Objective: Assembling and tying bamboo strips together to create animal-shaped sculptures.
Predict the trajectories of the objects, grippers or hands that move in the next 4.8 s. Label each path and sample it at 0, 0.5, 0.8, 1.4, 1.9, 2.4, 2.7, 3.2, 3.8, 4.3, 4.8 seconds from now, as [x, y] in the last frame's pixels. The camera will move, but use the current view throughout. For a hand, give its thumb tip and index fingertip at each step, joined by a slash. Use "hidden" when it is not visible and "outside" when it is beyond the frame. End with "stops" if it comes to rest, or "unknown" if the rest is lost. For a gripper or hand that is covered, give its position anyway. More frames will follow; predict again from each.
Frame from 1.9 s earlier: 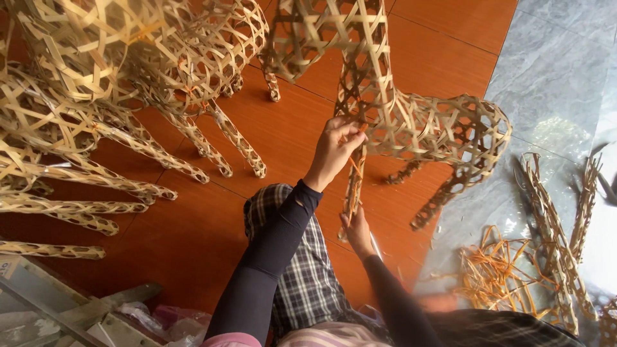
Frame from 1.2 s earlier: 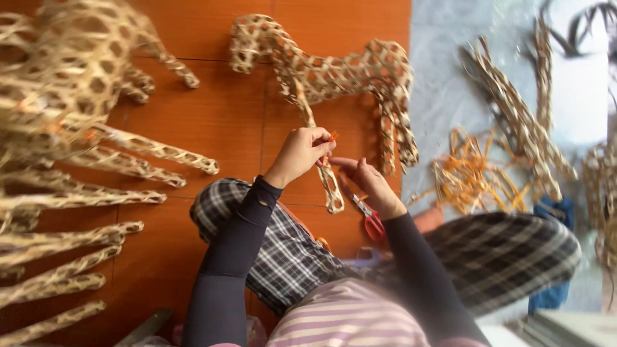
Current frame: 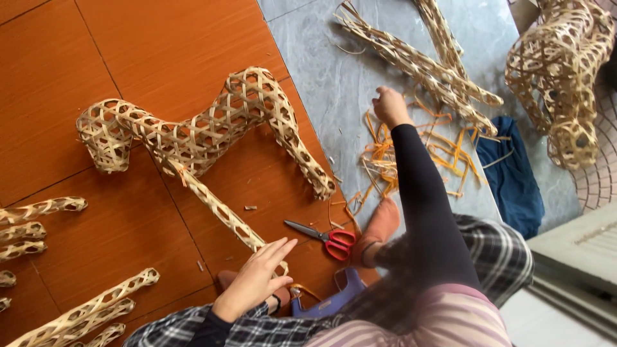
woven bamboo horse sculpture: [198, 140] [198, 140] [198, 140] [198, 140] [198, 140] [244, 142] [203, 76] [279, 126] [292, 120] [275, 137] [266, 125]
woven bamboo leg tube: [424, 77] [420, 86] [412, 95] [278, 89] outside outside outside outside outside [160, 337] outside
left hand: [288, 277]/[292, 240] [249, 263]/[244, 231] [259, 270]/[260, 236] [254, 259]/[251, 232] [70, 289]/[70, 264] [72, 291]/[76, 269] [107, 290]/[75, 277] [213, 245]/[206, 228] [220, 233]/[213, 217] [242, 217]/[239, 212] [220, 268]/[192, 265]
right hand: [373, 100]/[376, 94] [406, 86]/[414, 66] [400, 82]/[400, 75] [315, 83]/[314, 62] [194, 257]/[190, 241] [239, 190]/[243, 190] [275, 226]/[257, 190] [298, 202]/[284, 175] [308, 195]/[295, 169] [314, 193]/[300, 177] [320, 181]/[313, 190]

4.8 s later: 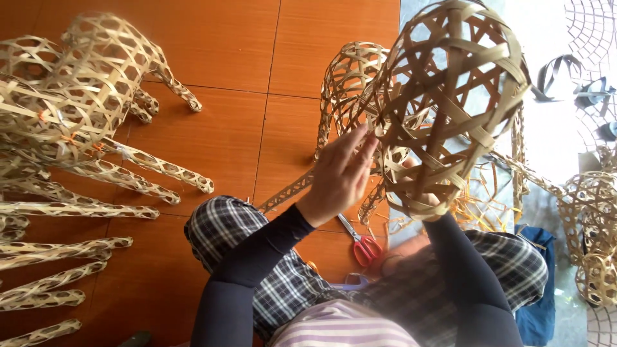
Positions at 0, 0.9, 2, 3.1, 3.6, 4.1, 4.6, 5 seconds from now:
woven bamboo horse sculpture: [395, 111] [386, 112] [378, 105] [401, 106] [394, 115] [392, 118] [393, 115] [392, 110]
woven bamboo leg tube: [299, 185] hidden [296, 176] [284, 172] [318, 167] [312, 174] [291, 182] [293, 172]
left hand: [371, 160]/[372, 138] [363, 136]/[364, 118] [354, 129]/[357, 105] [343, 149]/[337, 147] [350, 156]/[344, 152] [352, 151]/[348, 158] [355, 139]/[353, 117] [377, 109]/[392, 82]
right hand: [417, 171]/[411, 173] [388, 166]/[377, 157] [407, 181]/[395, 173] [399, 159]/[393, 153] [391, 164]/[389, 154] [386, 161]/[384, 156] [382, 158]/[377, 146] [374, 160]/[369, 150]

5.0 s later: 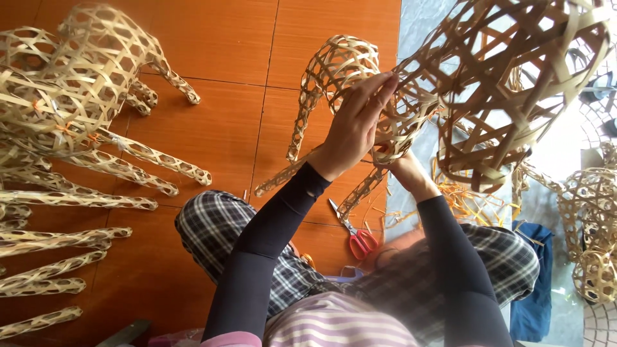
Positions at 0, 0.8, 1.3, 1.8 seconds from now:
woven bamboo horse sculpture: [395, 106] [381, 113] [383, 111] [390, 115]
woven bamboo leg tube: [294, 169] [322, 158] [293, 172] [287, 161]
left hand: [381, 105]/[398, 77] [339, 99]/[345, 79] [334, 150]/[336, 137] [356, 149]/[354, 138]
right hand: [375, 156]/[371, 146] [374, 154]/[369, 145] [408, 159]/[411, 137] [436, 128]/[480, 89]

